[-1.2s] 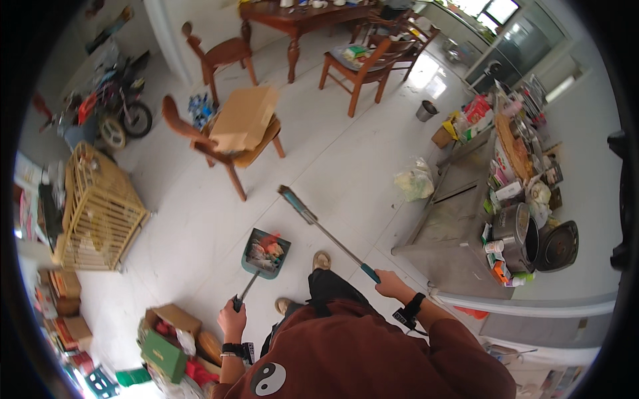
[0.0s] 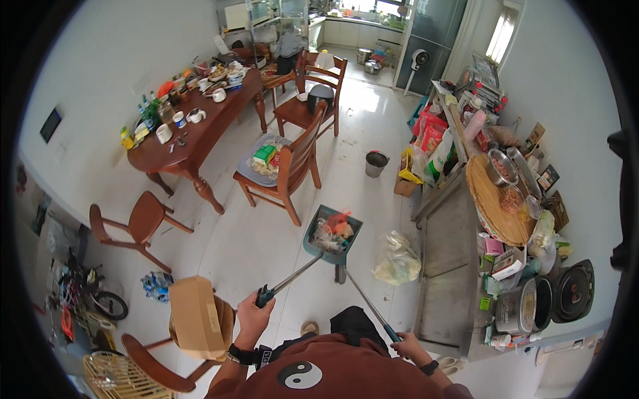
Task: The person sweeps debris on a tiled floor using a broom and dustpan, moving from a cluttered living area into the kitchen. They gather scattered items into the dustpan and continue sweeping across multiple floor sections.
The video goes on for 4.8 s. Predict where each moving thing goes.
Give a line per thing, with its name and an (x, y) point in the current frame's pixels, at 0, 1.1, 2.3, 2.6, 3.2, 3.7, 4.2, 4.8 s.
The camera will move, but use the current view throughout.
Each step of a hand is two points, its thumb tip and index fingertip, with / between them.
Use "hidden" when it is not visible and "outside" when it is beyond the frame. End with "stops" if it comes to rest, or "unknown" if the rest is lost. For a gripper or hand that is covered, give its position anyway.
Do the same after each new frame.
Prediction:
green long-handled dustpan: (332, 234) (373, 65) (366, 40) (361, 31) (354, 19) (352, 16) (366, 16) (377, 26)
broom with teal grip: (361, 294) (386, 121) (380, 68) (375, 57) (361, 44) (352, 36) stops
pile of wrappers and paper debris: (333, 230) (371, 97) (361, 60) (356, 47) (349, 31) (350, 28) (368, 28) (381, 40)
left hand: (273, 299)/(267, 296) (346, 90)/(341, 90) (352, 45)/(350, 45) (348, 35)/(347, 35) (343, 22)/(342, 22) (340, 18)/(339, 18) (348, 14)/(347, 15) (353, 28)/(352, 28)
right hand: (392, 345)/(393, 337) (404, 139)/(403, 140) (393, 74)/(393, 76) (388, 61)/(388, 63) (372, 48)/(372, 49) (361, 38)/(361, 41) (358, 34)/(358, 35) (356, 32)/(356, 34)

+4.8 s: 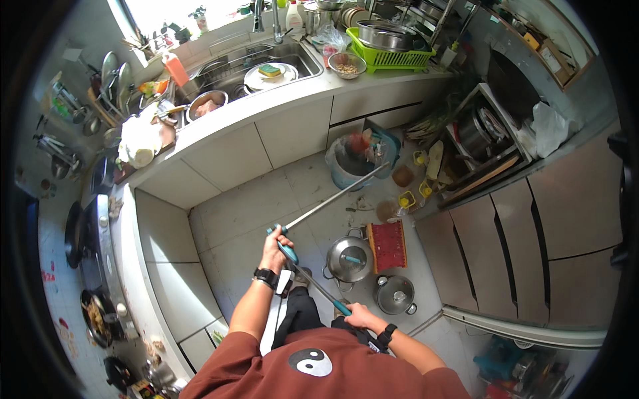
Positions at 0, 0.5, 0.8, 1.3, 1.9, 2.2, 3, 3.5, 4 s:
green long-handled dustpan: (377, 150) (365, 147) (369, 143) (366, 135) (292, 155) (256, 198) (232, 202) (234, 210) (248, 200)
broom with teal grip: (315, 283) (307, 265) (306, 261) (317, 247) (357, 226) (373, 217) (297, 207) (298, 195) (299, 210)
pile of wrappers and paper debris: (364, 147) (354, 160) stops
left hand: (278, 225)/(278, 234) (291, 232)/(291, 242) (287, 238)/(287, 249) (268, 243)/(267, 251) (196, 279)/(200, 264) (204, 291)/(203, 279) (189, 252)/(190, 245) (184, 253)/(184, 245) (224, 246)/(224, 232)
right hand: (346, 319)/(345, 314) (332, 310)/(331, 302) (329, 308)/(329, 301) (340, 307)/(342, 297) (378, 273)/(379, 273) (393, 247)/(393, 250) (324, 246)/(327, 243) (304, 258)/(310, 240) (301, 274)/(311, 261)

